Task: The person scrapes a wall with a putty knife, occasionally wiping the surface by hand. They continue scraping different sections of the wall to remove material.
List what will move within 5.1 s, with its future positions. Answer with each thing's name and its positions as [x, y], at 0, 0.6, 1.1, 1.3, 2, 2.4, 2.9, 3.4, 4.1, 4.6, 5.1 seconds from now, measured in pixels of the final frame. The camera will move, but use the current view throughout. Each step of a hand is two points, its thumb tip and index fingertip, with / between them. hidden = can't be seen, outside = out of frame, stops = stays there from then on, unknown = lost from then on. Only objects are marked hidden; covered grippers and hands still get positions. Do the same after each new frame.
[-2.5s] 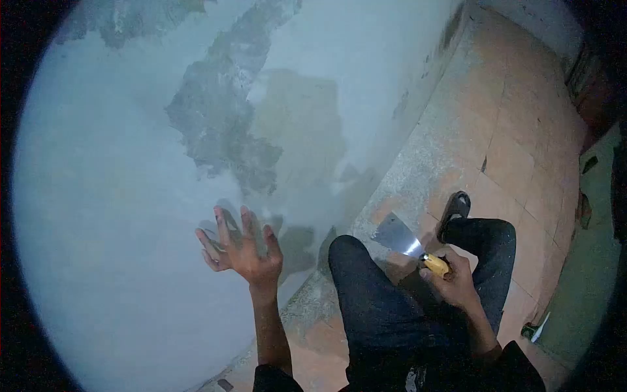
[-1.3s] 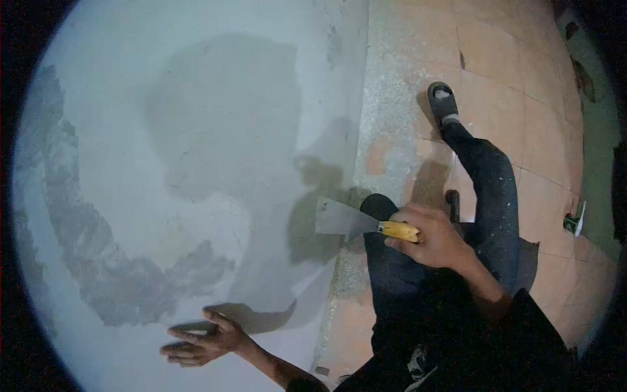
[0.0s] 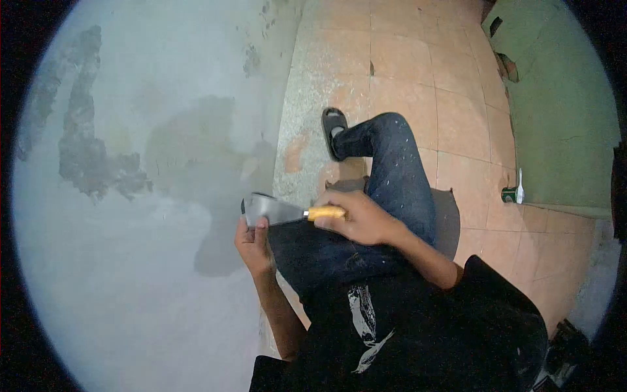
putty knife with yellow handle: [290, 213] [423, 138] [418, 132] [432, 103] [475, 133] [472, 129] [473, 132] [473, 134] [451, 126] [452, 131] [504, 154]
left hand: [258, 218]/[261, 215] [320, 211]/[322, 208] [311, 210]/[314, 208] [319, 208]/[322, 204] [357, 216]/[368, 216] [351, 192]/[360, 188] [312, 171]/[311, 173] [333, 180]/[331, 177] [298, 163]/[294, 148] [284, 142]/[273, 130] [341, 90]/[309, 83]
right hand: [318, 223]/[320, 212] [459, 146]/[453, 131] [428, 107]/[427, 113] [443, 87]/[440, 93] [505, 121]/[496, 119] [504, 119]/[493, 115] [505, 119]/[496, 116] [506, 119]/[498, 117] [486, 108]/[475, 106] [492, 110]/[479, 108] [547, 149]/[535, 137]

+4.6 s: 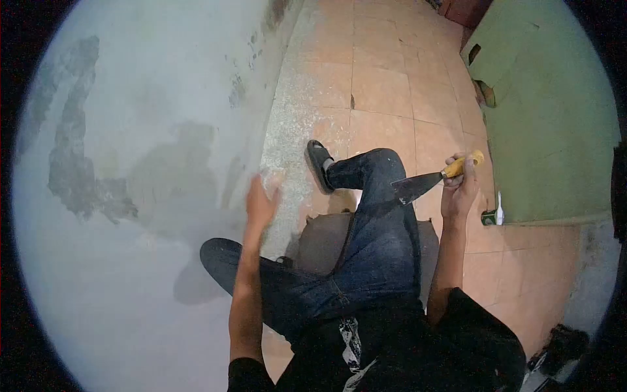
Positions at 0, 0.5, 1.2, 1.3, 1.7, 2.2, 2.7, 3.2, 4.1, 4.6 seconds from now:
putty knife with yellow handle: [433, 179] [481, 194] [430, 159] [416, 163] [324, 190] [247, 275] [287, 255] [297, 252] [221, 255] [177, 257]
left hand: [277, 187]/[266, 175] [330, 135]/[299, 127] [279, 203]/[276, 199] [328, 262]/[332, 268] [293, 241]/[277, 210] [254, 276]/[267, 270] [298, 270]/[294, 266] [290, 281]/[284, 267] [232, 280]/[229, 270] [189, 277]/[183, 274]
right hand: [471, 159]/[459, 156] [522, 187]/[512, 177] [471, 136]/[458, 131] [455, 139]/[442, 133] [360, 165]/[343, 167] [288, 266]/[290, 261] [277, 257]/[280, 232] [300, 221]/[300, 222] [213, 222]/[215, 225] [172, 230]/[169, 239]

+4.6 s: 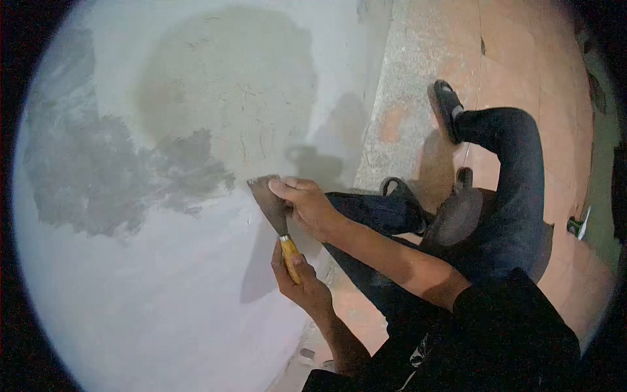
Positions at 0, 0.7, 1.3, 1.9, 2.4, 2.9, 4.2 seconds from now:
left hand: [293, 254]/[282, 243] [295, 239]/[284, 233] [295, 249]/[282, 245] [288, 243]/[280, 238] [292, 241]/[283, 238] [285, 248]/[280, 243] [294, 237]/[285, 230]
right hand: [274, 180]/[266, 191] [263, 172]/[256, 187] [261, 181]/[258, 197] [262, 172]/[259, 191] [261, 171]/[257, 193] [259, 174]/[255, 195] [265, 180]/[258, 195]

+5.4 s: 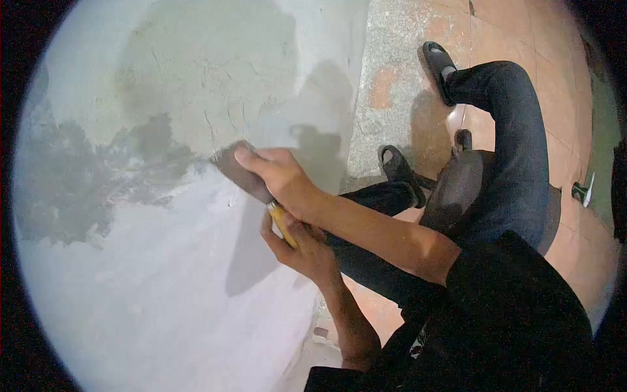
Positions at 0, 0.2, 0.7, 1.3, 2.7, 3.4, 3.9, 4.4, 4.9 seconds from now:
putty knife with yellow handle: [260, 192] [254, 185] [254, 193] [247, 185] [236, 183] [232, 179] [229, 178] [230, 168] [224, 170]
left hand: [281, 214]/[275, 208] [277, 208]/[272, 204] [272, 214]/[269, 207] [273, 211]/[267, 205] [260, 214]/[259, 206] [256, 206]/[253, 198] [256, 210]/[252, 202] [252, 196]/[250, 190] [246, 196]/[246, 189]
right hand: [240, 150]/[241, 178] [235, 145]/[237, 174] [228, 143]/[228, 169] [226, 145]/[229, 171] [217, 137]/[220, 166] [211, 129]/[212, 158] [213, 133]/[219, 167] [209, 119]/[211, 150] [205, 127]/[205, 154]

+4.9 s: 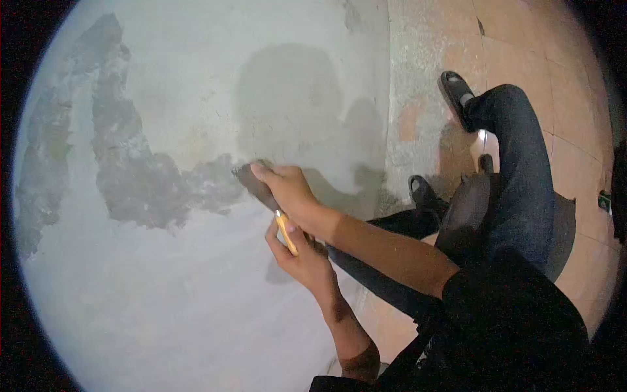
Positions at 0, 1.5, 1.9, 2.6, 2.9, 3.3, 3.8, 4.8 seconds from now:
putty knife with yellow handle: [269, 202] [276, 204] [271, 182] [420, 164] [467, 119] [432, 95] [449, 93] [493, 256]
left hand: [285, 222]/[286, 217] [288, 221]/[290, 218] [285, 212]/[284, 207] [355, 234]/[347, 216] [303, 283]/[306, 271] [330, 286]/[333, 280] [361, 220]/[364, 217] [442, 237]/[437, 229]
right hand: [254, 169]/[255, 189] [260, 162]/[260, 176] [259, 153]/[258, 171] [410, 112]/[402, 132] [458, 117]/[445, 87] [452, 113]/[446, 97] [446, 86]/[437, 88] [491, 265]/[473, 253]

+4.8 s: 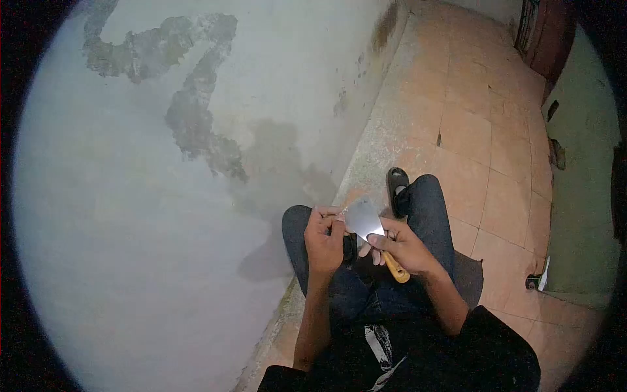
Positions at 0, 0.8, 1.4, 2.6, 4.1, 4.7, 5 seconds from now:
putty knife with yellow handle: [375, 236] [330, 223] [320, 221] [292, 209] [261, 208] stops
left hand: [341, 216]/[339, 211] [305, 216]/[305, 217] [315, 223]/[315, 224] [299, 229]/[295, 222] [270, 221]/[264, 224] [269, 216]/[264, 217] [267, 220]/[262, 223]
right hand: [372, 237]/[362, 233] [344, 239]/[342, 237] [332, 235]/[330, 233] [293, 189]/[286, 196] [258, 189]/[253, 197] stops

